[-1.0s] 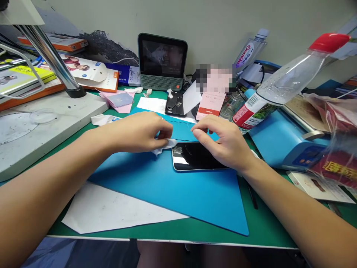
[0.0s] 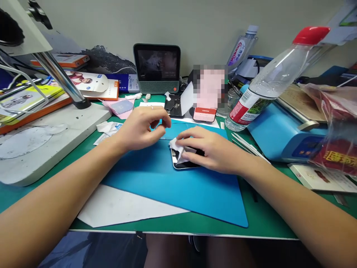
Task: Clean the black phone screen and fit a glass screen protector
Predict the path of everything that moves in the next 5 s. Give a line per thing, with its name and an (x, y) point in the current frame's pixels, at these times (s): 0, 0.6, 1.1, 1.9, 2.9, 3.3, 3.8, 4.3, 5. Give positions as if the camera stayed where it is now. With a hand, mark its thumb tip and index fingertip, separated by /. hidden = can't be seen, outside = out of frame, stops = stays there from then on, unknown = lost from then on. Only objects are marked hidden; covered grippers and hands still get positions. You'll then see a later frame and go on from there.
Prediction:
white cleaning wipe: (178, 150) (182, 161) (182, 162) (191, 143) (177, 140) (183, 129) (186, 130) (183, 123) (186, 138)
left hand: (162, 126)/(168, 130) (163, 141)/(162, 142) (163, 143)/(166, 141) (178, 148)/(185, 140) (179, 133)/(173, 139) (181, 128)/(178, 132) (181, 128)/(179, 134) (176, 126)/(184, 126) (166, 134)/(182, 135)
right hand: (184, 154)/(176, 148) (182, 185)/(178, 159) (179, 205)/(174, 163) (196, 128)/(193, 130) (186, 146)/(189, 143) (174, 146)/(182, 134) (190, 122)/(187, 126) (194, 125)/(193, 121) (194, 127)/(186, 128)

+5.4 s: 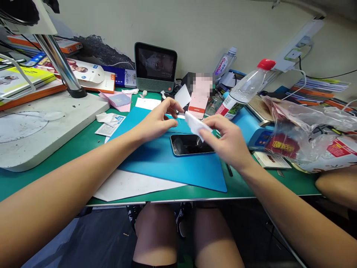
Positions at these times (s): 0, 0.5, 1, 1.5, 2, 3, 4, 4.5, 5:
white cleaning wipe: (196, 125) (178, 143) (180, 144) (181, 143) (204, 134) (187, 147) (179, 138) (178, 148) (208, 141)
left hand: (175, 124)/(180, 113) (170, 122)/(180, 118) (171, 122)/(180, 124) (176, 134)/(179, 130) (180, 157)/(183, 135) (184, 134)/(180, 129) (178, 116)/(173, 126) (170, 122)/(174, 121) (168, 135)/(173, 115)
right hand: (197, 132)/(196, 133) (173, 175)/(174, 141) (170, 181)/(175, 146) (169, 184)/(177, 144) (197, 160)/(200, 135) (176, 193)/(180, 151) (175, 163)/(177, 135) (174, 184)/(175, 148) (205, 159)/(203, 138)

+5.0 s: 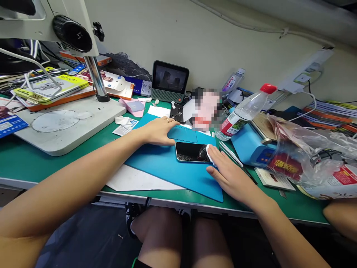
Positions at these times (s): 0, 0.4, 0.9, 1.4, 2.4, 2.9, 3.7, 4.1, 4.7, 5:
white cleaning wipe: (209, 152) (196, 148) (182, 152) (204, 149) (179, 153) (207, 149) (178, 152) (209, 161) (198, 150) (176, 149)
left hand: (173, 141)/(180, 124) (172, 141)/(179, 124) (175, 158)/(189, 134) (178, 160)/(188, 140) (177, 163)/(191, 135) (179, 164)/(191, 134) (178, 166)/(194, 131) (179, 168)/(195, 129) (190, 144)/(191, 126) (185, 132)/(186, 132)
right hand: (205, 167)/(206, 148) (190, 168)/(193, 144) (176, 187)/(180, 152) (199, 168)/(202, 146) (171, 185)/(175, 152) (197, 162)/(205, 144) (168, 186)/(171, 152) (202, 180)/(204, 155) (188, 167)/(193, 144) (164, 168)/(173, 143)

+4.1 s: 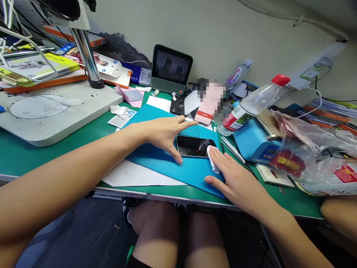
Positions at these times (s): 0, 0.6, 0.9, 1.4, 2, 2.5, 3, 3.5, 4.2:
white cleaning wipe: (212, 156) (200, 145) (178, 142) (196, 156) (209, 145) (178, 148) (209, 149) (208, 142) (204, 131)
left hand: (180, 163)/(198, 122) (193, 137)/(194, 119) (188, 124)/(188, 125) (189, 127)/(187, 128) (194, 129)/(190, 134) (190, 124)/(184, 133) (182, 135)/(181, 121) (175, 133)/(176, 121) (182, 122)/(187, 114)
right hand: (204, 176)/(206, 150) (189, 162)/(195, 138) (165, 163)/(174, 136) (188, 181)/(190, 150) (203, 162)/(205, 138) (163, 181)/(173, 140) (209, 169)/(206, 142) (211, 143)/(205, 142) (214, 125)/(207, 119)

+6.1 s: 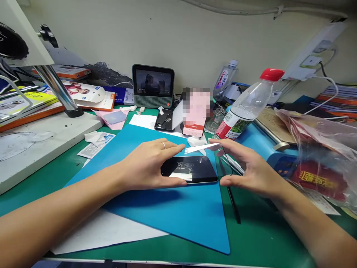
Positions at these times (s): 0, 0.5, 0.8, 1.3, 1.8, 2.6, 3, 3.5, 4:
glass screen protector: (198, 158) (191, 169) (188, 169) (187, 171) stops
left hand: (184, 181)/(187, 147) (169, 193)/(179, 152) (167, 187)/(175, 157) (167, 186)/(173, 158) stops
right hand: (219, 182)/(209, 139) (214, 182)/(204, 150) (211, 184)/(201, 154) (210, 185)/(199, 155) stops

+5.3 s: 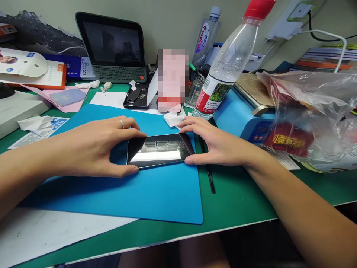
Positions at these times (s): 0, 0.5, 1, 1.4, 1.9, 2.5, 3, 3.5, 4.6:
white cleaning wipe: (174, 118) (174, 118) (174, 118) (174, 118) (174, 118) (174, 118) (174, 118) (174, 118) (139, 136)
left hand: (138, 168)/(147, 139) (136, 164)/(148, 137) (135, 162)/(148, 135) (136, 163)/(147, 137) (136, 164)/(146, 137) (136, 164)/(146, 136) (135, 164)/(146, 135) (135, 164)/(144, 135) (126, 130)/(127, 135)
right hand: (186, 164)/(176, 135) (189, 169)/(179, 137) (190, 167)/(179, 136) (189, 167)/(178, 136) (189, 167)/(177, 136) (187, 165)/(176, 136) (186, 167)/(173, 128) (184, 144)/(173, 126) (180, 172)/(157, 135)

